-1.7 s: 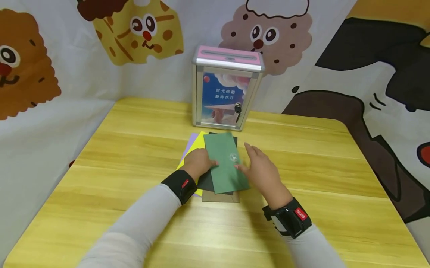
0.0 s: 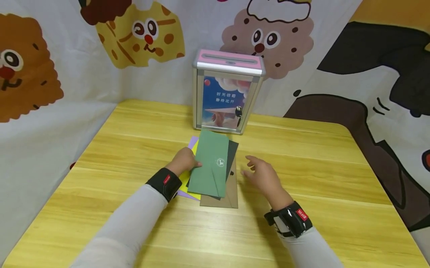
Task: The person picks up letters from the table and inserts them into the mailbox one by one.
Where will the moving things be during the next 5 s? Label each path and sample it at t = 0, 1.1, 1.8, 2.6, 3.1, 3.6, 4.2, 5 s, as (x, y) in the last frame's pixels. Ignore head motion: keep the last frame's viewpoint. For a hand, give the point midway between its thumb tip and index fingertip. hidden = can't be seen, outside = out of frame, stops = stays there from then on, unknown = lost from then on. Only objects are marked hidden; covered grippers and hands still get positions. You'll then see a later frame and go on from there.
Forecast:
green envelope: (210, 164) (226, 114) (242, 52) (241, 26) (240, 28) (234, 33) (233, 40) (235, 49)
black envelope with gold emblem: (231, 153) (212, 168) stops
left hand: (199, 165) (204, 125) (213, 70) (215, 40) (218, 44) (217, 34) (214, 37) (217, 51)
right hand: (247, 165) (245, 138) (260, 77) (256, 41) (256, 50) (253, 59) (253, 52) (261, 35)

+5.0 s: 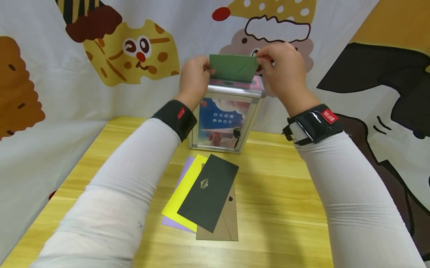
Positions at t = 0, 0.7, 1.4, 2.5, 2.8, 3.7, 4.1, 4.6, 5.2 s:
green envelope: (233, 68) (230, 70) (228, 77) hidden hidden hidden hidden hidden hidden
left hand: (214, 69) (213, 59) (212, 70) (196, 66) (183, 96) (202, 187) (201, 188) (199, 189) (187, 186)
right hand: (261, 54) (257, 60) (251, 76) (264, 77) (266, 116) (256, 190) (256, 191) (258, 191) (254, 189)

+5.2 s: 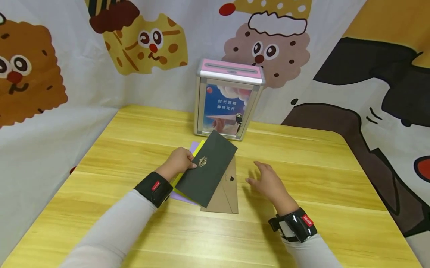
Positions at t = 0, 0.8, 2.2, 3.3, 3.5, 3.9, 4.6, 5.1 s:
black envelope with gold emblem: (208, 167) (222, 114) (247, 36) (240, 45) (238, 47) (238, 50) (237, 56) (236, 59)
left hand: (194, 165) (202, 129) (225, 47) (221, 49) (221, 42) (221, 48) (221, 58) (221, 47)
right hand: (254, 171) (240, 134) (263, 53) (256, 68) (253, 70) (255, 58) (262, 44) (260, 48)

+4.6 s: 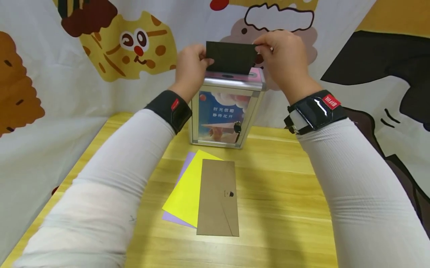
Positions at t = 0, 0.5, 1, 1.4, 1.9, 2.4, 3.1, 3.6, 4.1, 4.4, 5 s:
black envelope with gold emblem: (230, 57) (230, 60) (229, 66) (229, 70) (227, 72) hidden hidden hidden hidden hidden hidden
brown kraft envelope: (218, 197) (218, 197) (218, 197) (218, 197) (218, 197) (218, 197) (218, 197) (217, 194) (212, 193) (211, 192) (205, 186)
left hand: (213, 59) (212, 47) (216, 55) (213, 61) (212, 77) (202, 57) (197, 162) (207, 187) (202, 188) (201, 187) (193, 177)
right hand: (261, 41) (258, 47) (252, 57) (248, 66) (249, 70) (258, 67) (258, 169) (257, 185) (255, 185) (253, 184) (244, 182)

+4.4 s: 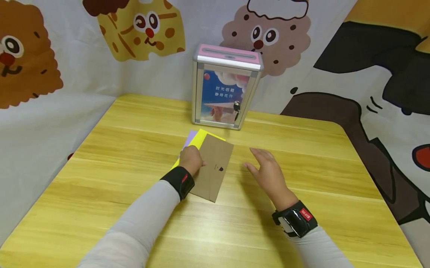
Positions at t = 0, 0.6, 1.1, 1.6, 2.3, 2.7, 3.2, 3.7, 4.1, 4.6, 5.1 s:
brown kraft envelope: (212, 167) (207, 159) (217, 126) (231, 90) (241, 22) (242, 15) (240, 18) (239, 22) (235, 25) (237, 30) (236, 32)
left hand: (203, 161) (197, 151) (201, 124) (209, 93) (218, 22) (221, 14) (219, 16) (216, 34) (214, 40) (214, 44) (214, 46)
right hand: (250, 157) (242, 156) (231, 144) (245, 122) (258, 55) (260, 44) (254, 45) (248, 54) (248, 60) (252, 39) (258, 37)

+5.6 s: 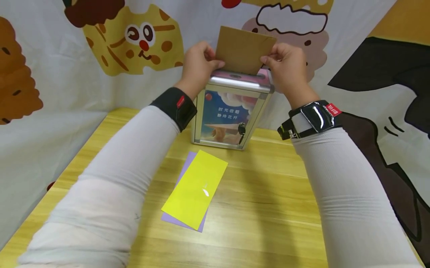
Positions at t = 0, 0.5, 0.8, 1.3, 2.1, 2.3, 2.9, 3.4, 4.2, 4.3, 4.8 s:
brown kraft envelope: (243, 51) (238, 59) (236, 60) (235, 61) (237, 63) (235, 66) (233, 71) hidden hidden hidden hidden
left hand: (220, 59) (224, 42) (222, 44) (220, 46) (221, 50) (220, 57) (218, 66) (210, 58) (192, 173) (193, 178) (190, 184)
right hand: (264, 57) (259, 66) (257, 69) (255, 68) (259, 55) (257, 61) (254, 69) (256, 69) (264, 176) (260, 185) (253, 190)

